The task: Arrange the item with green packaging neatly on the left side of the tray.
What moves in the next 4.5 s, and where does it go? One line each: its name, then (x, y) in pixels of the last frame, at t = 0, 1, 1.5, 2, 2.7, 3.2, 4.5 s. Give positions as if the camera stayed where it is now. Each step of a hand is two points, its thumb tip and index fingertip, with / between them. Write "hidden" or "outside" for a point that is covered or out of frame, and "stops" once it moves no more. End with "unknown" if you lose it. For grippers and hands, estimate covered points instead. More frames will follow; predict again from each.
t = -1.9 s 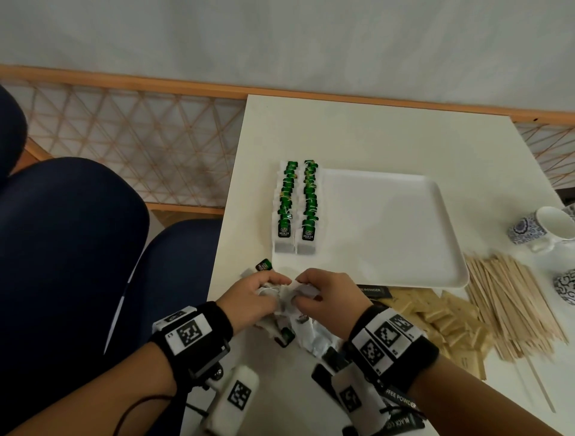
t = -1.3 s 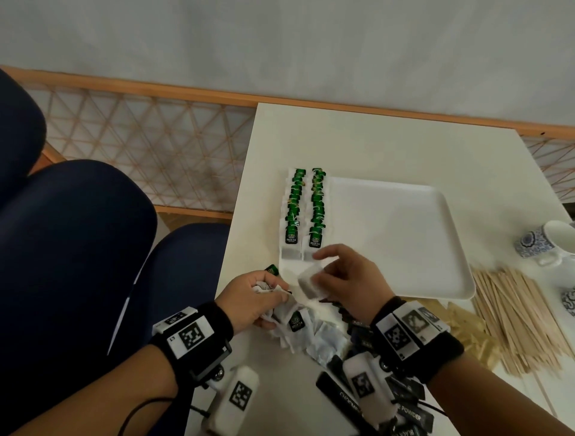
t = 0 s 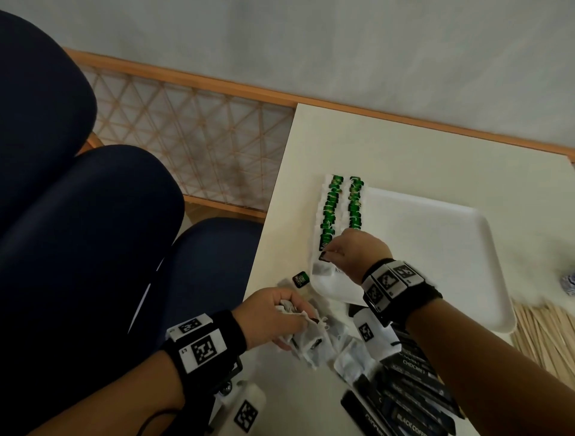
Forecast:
bunch of green-tagged tea bags: (301, 324) (315, 310) (318, 306) (321, 299) (318, 299) (318, 301) (308, 302)
green-tagged tea bag: hidden (329, 297) (338, 283) (341, 277) (337, 288) (342, 282) (350, 266)
left hand: (308, 320)/(313, 318) (323, 303)/(329, 287) (339, 300)/(334, 278) (339, 286)/(330, 289) (335, 303)/(336, 299) (331, 298)/(336, 287) (307, 296)/(316, 285)
right hand: (324, 248)/(322, 250) (343, 298)/(340, 299) (351, 283)/(352, 291) (339, 276)/(338, 289) (337, 279)/(342, 270) (347, 283)/(337, 276) (356, 261)/(343, 253)

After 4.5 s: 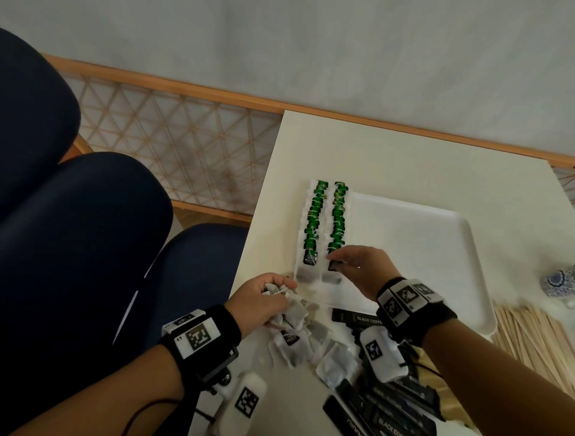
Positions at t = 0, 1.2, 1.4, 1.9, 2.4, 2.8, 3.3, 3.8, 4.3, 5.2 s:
bunch of green-tagged tea bags: (289, 307) (297, 317) (298, 317) (293, 316) (282, 321) (282, 322) (291, 313) (297, 313) stops
green-tagged tea bag: hidden (310, 304) (313, 289) (322, 289) (309, 279) (310, 273) (313, 269) stops
green-tagged tea bag: hidden hidden hidden hidden hidden hidden (307, 298) (320, 291) (338, 290) (319, 292)
left hand: (288, 300)/(297, 290) (312, 290)/(314, 302) (308, 300)/(307, 303) (301, 302)/(306, 298) (278, 309)/(293, 301) (279, 307)/(287, 300) (300, 296)/(304, 285) (311, 298)/(310, 295) (304, 304)/(308, 294) (318, 300)/(314, 299)
right hand: (339, 265)/(326, 258) (314, 312)/(312, 310) (327, 285)/(320, 279) (329, 283)/(325, 283) (314, 273)/(308, 272) (313, 261)/(307, 259) (308, 300)/(315, 304) (339, 301)/(328, 274) (344, 288)/(336, 283) (325, 297)/(315, 277)

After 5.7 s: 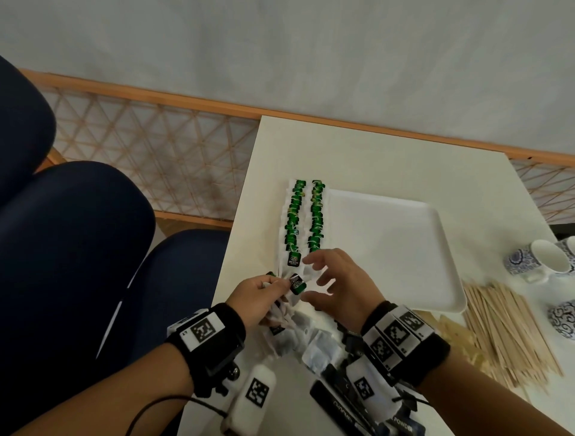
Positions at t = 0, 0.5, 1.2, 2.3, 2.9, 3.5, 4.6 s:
bunch of green-tagged tea bags: (279, 307) (280, 305) (272, 301) (277, 301) (252, 302) (258, 298) hidden
green-tagged tea bag: (298, 283) (307, 274) (312, 267) (321, 263) stops
green-tagged tea bag: hidden hidden hidden (293, 286) (292, 277) hidden (295, 267)
green-tagged tea bag: hidden hidden hidden hidden hidden (276, 298) (320, 282)
left hand: (288, 279)/(290, 293) (291, 297)/(294, 286) (273, 301)/(284, 289) (292, 286)/(290, 283) (255, 289)/(259, 283) (260, 282)/(267, 272) (276, 307)/(290, 288)
right hand: (299, 295)/(302, 263) (313, 272)/(312, 270) (312, 259)/(305, 249) (296, 288)/(290, 276) (299, 273)/(294, 271) (274, 294)/(276, 275) (325, 276)/(320, 273)

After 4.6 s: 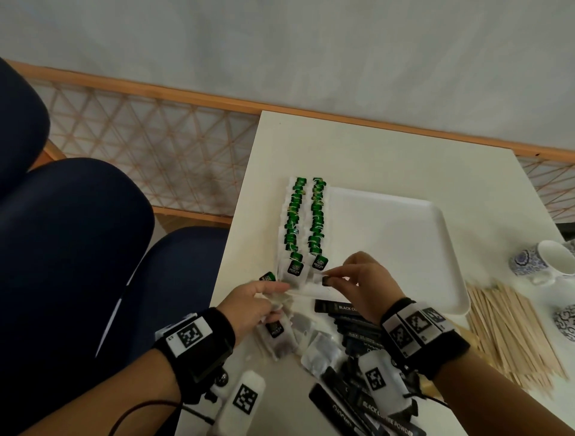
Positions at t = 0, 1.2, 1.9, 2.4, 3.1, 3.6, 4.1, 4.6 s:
green-tagged tea bag: (320, 283) (301, 301) (313, 280) (318, 279) (314, 268) stops
left hand: (275, 308)/(289, 290) (285, 299)/(300, 279) (313, 290)/(311, 290) (298, 282)/(281, 265) (294, 272)/(279, 247) (291, 256)/(271, 233) (286, 235)/(276, 203) (270, 282)/(264, 265)
right hand: (325, 278)/(320, 275) (309, 304)/(298, 305) (307, 296)/(318, 303) (313, 285)/(335, 294) (309, 275)/(322, 248) (329, 272)/(331, 234) (339, 232)/(327, 229) (335, 278)/(323, 268)

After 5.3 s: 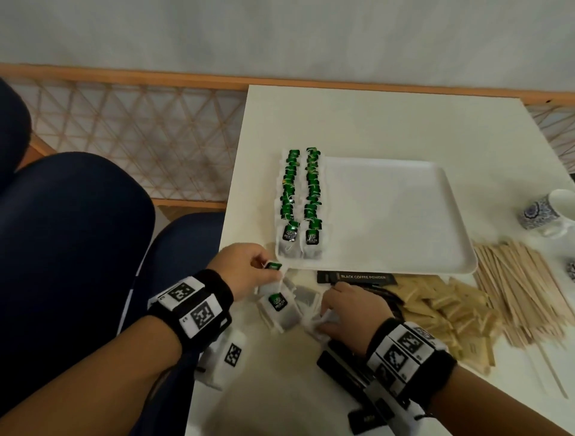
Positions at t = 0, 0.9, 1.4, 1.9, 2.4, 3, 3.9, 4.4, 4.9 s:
small bunch of tea bags: (295, 307) (298, 307) (295, 291) (288, 283) (279, 286) (254, 283) (245, 284) (263, 285) (288, 284)
green-tagged tea bag: hidden hidden hidden hidden (296, 265) (289, 251) (292, 247) (293, 242) (293, 242)
green-tagged tea bag: hidden hidden hidden hidden (305, 278) (289, 293) (289, 293) (298, 277) (308, 261)
left hand: (282, 272)/(273, 271) (300, 316)/(296, 294) (296, 279)/(304, 276) (293, 263)/(299, 271) (281, 267)/(287, 274) (258, 273)/(261, 280) (251, 272)/(255, 277) (268, 272)/(272, 278) (289, 265)/(295, 271)
right hand: (315, 322)/(320, 309) (298, 315)/(305, 298) (295, 295)/(303, 278) (297, 277)/(312, 268) (310, 267)/(295, 259) (311, 252)/(279, 244) (291, 232)/(279, 224) (294, 291)/(292, 286) (304, 260)/(294, 244)

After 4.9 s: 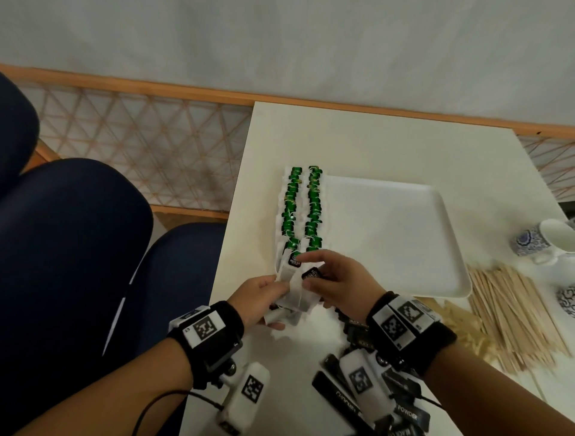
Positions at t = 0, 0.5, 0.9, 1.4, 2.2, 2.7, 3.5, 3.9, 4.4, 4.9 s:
small bunch of tea bags: (287, 302) (290, 297) (288, 297) (260, 284) (262, 290) (262, 290) (276, 296) (247, 297) (238, 298) (252, 297)
green-tagged tea bag: (309, 280) (309, 279) (309, 282) (310, 272) (310, 263) (314, 261) hidden hidden hidden (317, 257)
green-tagged tea bag: hidden hidden hidden hidden hidden hidden (291, 276) (294, 270) (296, 262) (291, 259)
left hand: (289, 282)/(295, 289) (303, 282)/(301, 283) (297, 279)/(298, 281) (264, 271)/(270, 278) (264, 276)/(271, 283) (264, 278)/(270, 285) (275, 261)/(289, 280) (251, 294)/(263, 287) (242, 289)/(253, 284) (256, 288)/(265, 286)
right hand: (304, 278)/(295, 262) (315, 274)/(310, 263) (325, 276)/(305, 270) (318, 263)/(306, 265) (309, 268)/(300, 271) (310, 272)/(294, 270) (296, 271)/(290, 269) (302, 262)/(291, 264) (301, 256)/(294, 246) (289, 281)/(280, 273)

